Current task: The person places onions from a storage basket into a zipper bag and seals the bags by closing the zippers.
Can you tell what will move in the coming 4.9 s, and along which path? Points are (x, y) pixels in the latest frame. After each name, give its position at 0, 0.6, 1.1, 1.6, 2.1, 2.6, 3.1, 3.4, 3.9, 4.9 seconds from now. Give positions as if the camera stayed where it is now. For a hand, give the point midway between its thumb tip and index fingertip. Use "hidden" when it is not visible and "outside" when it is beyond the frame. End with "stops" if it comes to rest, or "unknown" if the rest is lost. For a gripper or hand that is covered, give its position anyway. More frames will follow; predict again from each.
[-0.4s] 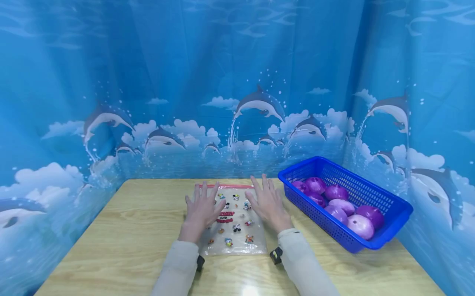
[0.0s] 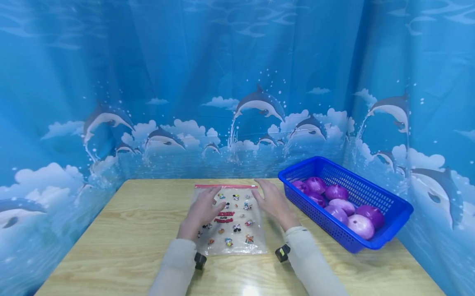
clear zipper bag with red seal and cartoon print: (231, 220) (231, 220) (231, 220) (230, 220) (229, 221) (221, 224) (217, 222) (217, 219) (219, 215) (219, 207)
left hand: (223, 195) (225, 201) (227, 205) (227, 211) (225, 215) (219, 208) (215, 206) (214, 205) (216, 204) (215, 194)
right hand: (253, 184) (257, 188) (258, 189) (258, 189) (260, 188) (262, 184) (262, 187) (259, 191) (253, 194) (251, 196)

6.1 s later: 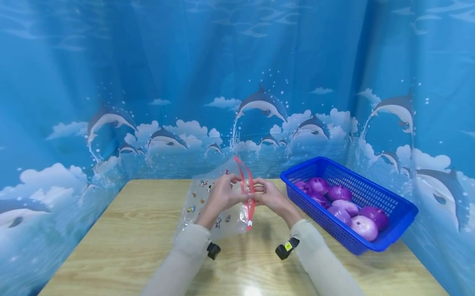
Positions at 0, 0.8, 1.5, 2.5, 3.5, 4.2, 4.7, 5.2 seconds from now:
clear zipper bag with red seal and cartoon print: (218, 201) (217, 203) (216, 201) (216, 197) (214, 199) (218, 208) (217, 211) (216, 212)
left hand: (246, 188) (238, 190) (229, 194) (226, 186) (220, 180) (231, 192) (229, 188) (228, 184)

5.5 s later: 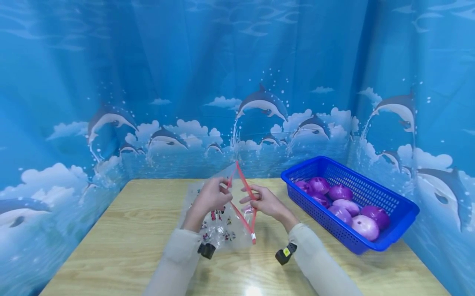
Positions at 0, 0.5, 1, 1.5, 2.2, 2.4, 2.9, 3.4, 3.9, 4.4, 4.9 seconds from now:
clear zipper bag with red seal and cartoon print: (219, 211) (220, 212) (221, 209) (220, 206) (224, 215) (225, 217) (224, 215) (225, 217) stops
left hand: (231, 192) (232, 189) (223, 181) (220, 175) (230, 185) (227, 184) (227, 184) (228, 188) (230, 190) stops
right hand: (245, 196) (248, 195) (250, 197) (252, 202) (247, 199) (250, 201) (250, 202) (251, 201) (253, 201) stops

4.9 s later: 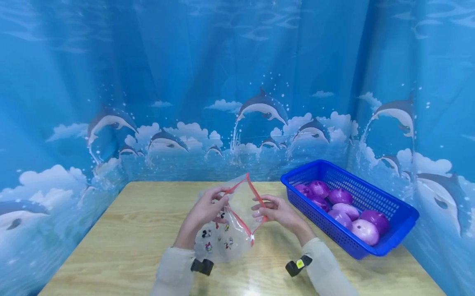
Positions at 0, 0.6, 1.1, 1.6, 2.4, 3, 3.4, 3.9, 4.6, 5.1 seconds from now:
right hand: (255, 205) (257, 207) (257, 205) (257, 204) (259, 205) (258, 205) (259, 202) (270, 186) (300, 176) (311, 187)

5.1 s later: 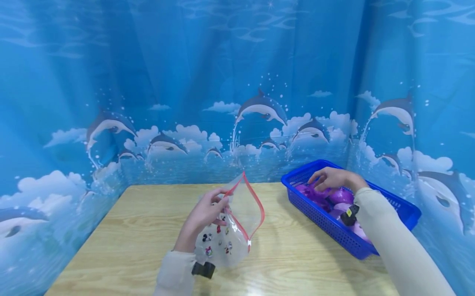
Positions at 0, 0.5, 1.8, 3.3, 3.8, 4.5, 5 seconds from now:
purple onion: (322, 203) (322, 202) (321, 199) (279, 186) (254, 191) (253, 197) (253, 200)
left hand: (230, 196) (230, 197) (229, 196) (231, 196) (230, 195) (225, 191) (223, 188)
right hand: (312, 188) (316, 197) (317, 200) (277, 181) (252, 188) (249, 194) (248, 197)

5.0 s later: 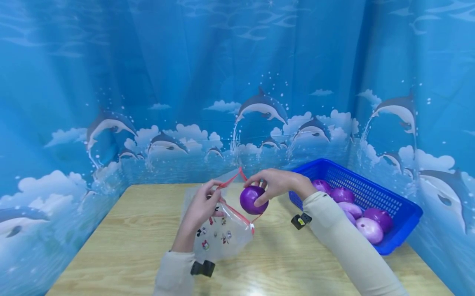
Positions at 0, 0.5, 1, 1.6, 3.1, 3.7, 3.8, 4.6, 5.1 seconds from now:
purple onion: (254, 200) (230, 211) (226, 215) (227, 218) stops
right hand: (249, 197) (250, 199) (256, 194) (281, 185) (306, 185) (307, 188) (306, 189) (303, 193) (304, 194)

